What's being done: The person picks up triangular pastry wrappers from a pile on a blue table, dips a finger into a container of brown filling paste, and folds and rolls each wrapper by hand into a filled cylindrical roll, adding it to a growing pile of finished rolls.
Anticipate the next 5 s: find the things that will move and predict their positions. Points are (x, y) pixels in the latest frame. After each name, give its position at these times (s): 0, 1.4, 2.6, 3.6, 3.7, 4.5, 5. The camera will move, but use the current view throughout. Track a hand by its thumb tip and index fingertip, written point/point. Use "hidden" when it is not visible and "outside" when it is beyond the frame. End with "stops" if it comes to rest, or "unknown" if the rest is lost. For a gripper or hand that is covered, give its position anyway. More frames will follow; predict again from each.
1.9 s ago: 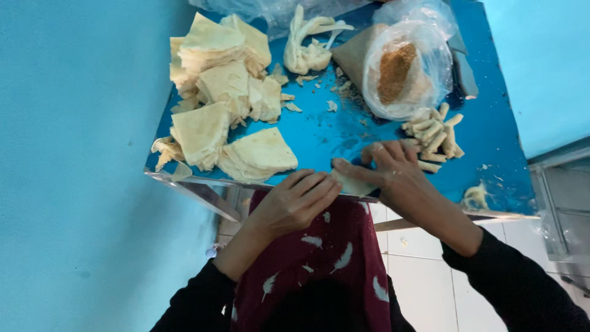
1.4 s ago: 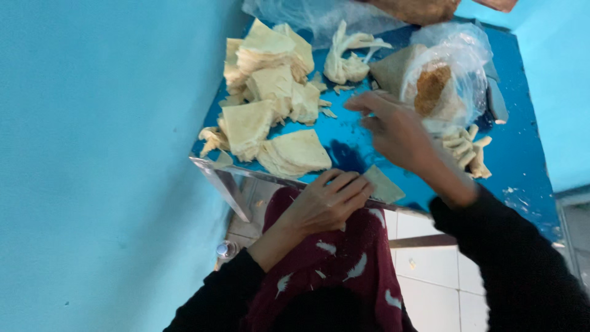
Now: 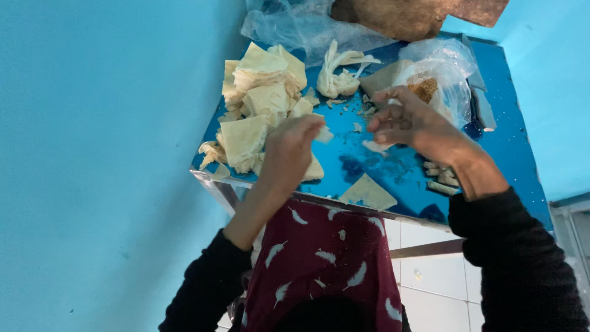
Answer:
small pale pastry scrap: (376, 147) (347, 140) (369, 198) (364, 198) (364, 198) (364, 198) hidden
thin translucent pastry scrap: (324, 135) hidden (316, 146) stops
left hand: (315, 127)/(318, 117) (335, 136)/(337, 126) (354, 193)/(353, 185) (336, 216)/(349, 201) (336, 214)/(348, 200) (338, 211)/(346, 199) (348, 203)/(339, 198)
right hand: (377, 138)/(376, 100) (354, 136)/(353, 96) (369, 194)/(372, 147) (438, 131)/(457, 100) (430, 113)/(443, 86) (405, 117)/(412, 85) (366, 191)/(373, 166)

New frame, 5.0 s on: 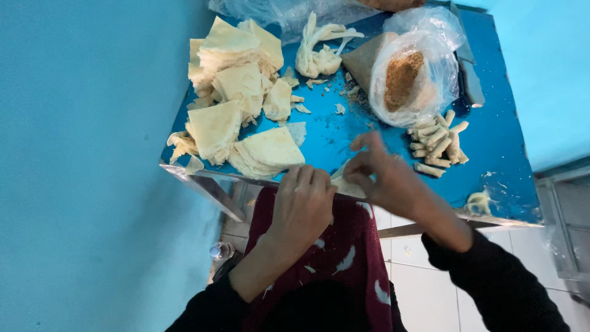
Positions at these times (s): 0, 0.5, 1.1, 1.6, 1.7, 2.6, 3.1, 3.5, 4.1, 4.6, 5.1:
triangular pastry wrapper: (346, 182) (355, 179) (357, 178) (352, 176) (352, 176) (350, 170) (350, 175) (349, 168) (353, 165) (350, 177) (341, 165)
left hand: (333, 189)/(324, 185) (336, 185)/(327, 184) (341, 194)/(351, 180) (343, 197)/(349, 181) (339, 195)/(346, 186) (342, 195)/(342, 188) (345, 167)/(340, 164) (335, 182)/(339, 177) (335, 182)/(336, 175) (333, 202)/(334, 177) (344, 178)/(321, 134)
right hand: (351, 176)/(358, 149) (381, 182)/(381, 152) (387, 186)/(379, 148) (371, 196)/(369, 163) (368, 203)/(368, 169) (365, 193)/(364, 162) (358, 176)/(357, 142) (358, 174)/(358, 143) (361, 175)/(356, 146) (374, 199)/(367, 177) (359, 175)/(348, 132)

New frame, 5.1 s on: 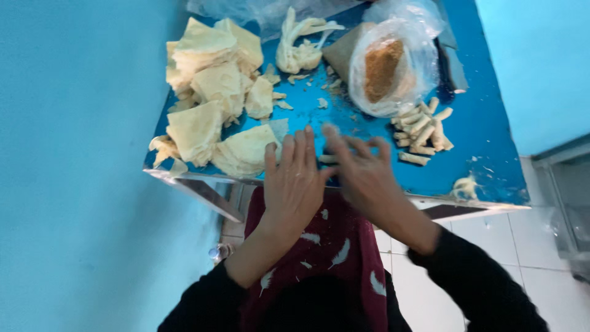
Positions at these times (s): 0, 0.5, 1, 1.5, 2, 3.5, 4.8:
triangular pastry wrapper: hidden (259, 146) (256, 136) (332, 89) (324, 182) (345, 162) (343, 160)
left hand: (332, 172)/(306, 130) (242, 172)/(240, 147) (263, 177)/(268, 144) (264, 177)/(261, 148) (308, 170)/(310, 162) (336, 190)/(330, 166) (330, 197)/(334, 172)
right hand: (347, 168)/(332, 125) (391, 117)/(392, 83) (284, 136)/(279, 104) (350, 89)/(349, 70) (339, 170)/(339, 143) (476, 189)/(475, 164) (375, 150)/(350, 130)

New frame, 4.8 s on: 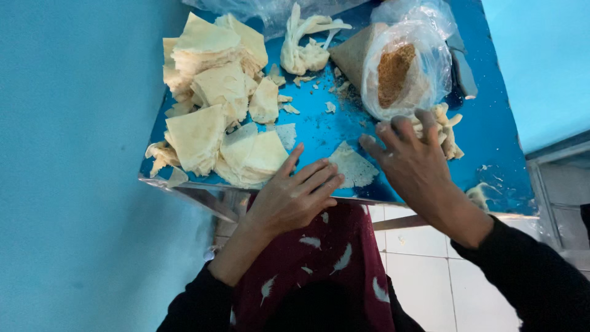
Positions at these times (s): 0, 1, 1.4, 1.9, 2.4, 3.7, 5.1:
triangular pastry wrapper: (352, 167) (352, 167) (337, 168) (346, 164) (347, 160) (350, 161) (342, 152)
left hand: (335, 205)/(339, 178) (325, 176)/(318, 168) (325, 176)/(317, 170) (329, 170)/(323, 164) (337, 188)/(342, 169) (339, 185)/(341, 170) (339, 180)/(340, 170)
right hand: (383, 156)/(357, 135) (387, 76)/(408, 34) (345, 171)/(339, 139) (378, 165)/(370, 135) (372, 173)/(364, 133) (373, 155)/(371, 149) (357, 167)/(352, 140)

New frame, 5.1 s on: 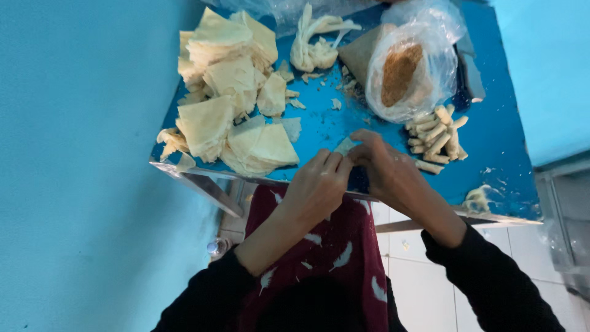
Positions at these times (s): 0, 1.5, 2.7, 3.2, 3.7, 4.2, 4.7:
triangular pastry wrapper: (347, 149) (350, 157) (351, 147) (346, 162) (376, 134) hidden hidden
triangular pastry wrapper: hidden hidden hidden hidden (282, 145) (277, 145) (319, 166)
left hand: (343, 176)/(344, 167) (344, 155)/(342, 155) (333, 161)/(336, 154) (348, 180)/(336, 152) (270, 150)/(266, 127) (258, 125)/(260, 117) (313, 144)/(312, 134)
right hand: (360, 164)/(356, 136) (356, 159)/(347, 118) (363, 155)/(354, 120) (375, 186)/(358, 154) (379, 138)/(398, 107) (331, 145)/(342, 97) (336, 164)/(348, 121)

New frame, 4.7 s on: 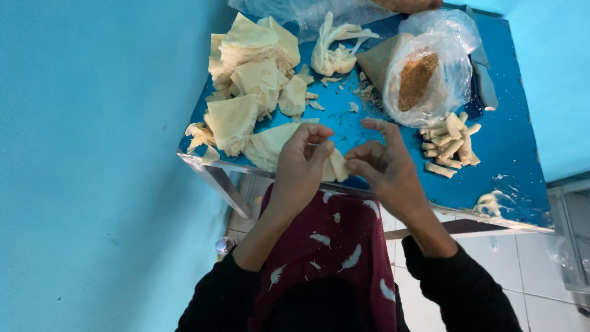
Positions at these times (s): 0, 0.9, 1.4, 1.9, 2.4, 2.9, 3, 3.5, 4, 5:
triangular pastry wrapper: (334, 166) (380, 156) (374, 146) (360, 163) (358, 158) (368, 164) (375, 173) stops
left hand: (329, 144)/(329, 135) (378, 141)/(371, 141) (372, 128)/(372, 147) (350, 151)/(355, 151) (361, 179)/(338, 146) (360, 175)/(356, 166) (367, 188)/(358, 176) (360, 205)/(367, 182) (353, 200)/(363, 180) (354, 195)/(363, 181)
right hand: (350, 165)/(364, 124) (395, 139)/(403, 116) (392, 158)/(440, 107) (383, 146)/(394, 106) (372, 148)/(374, 105) (418, 154)/(409, 132) (414, 171)/(400, 148) (494, 188)/(464, 157) (540, 227)/(501, 200) (443, 176)/(410, 169)

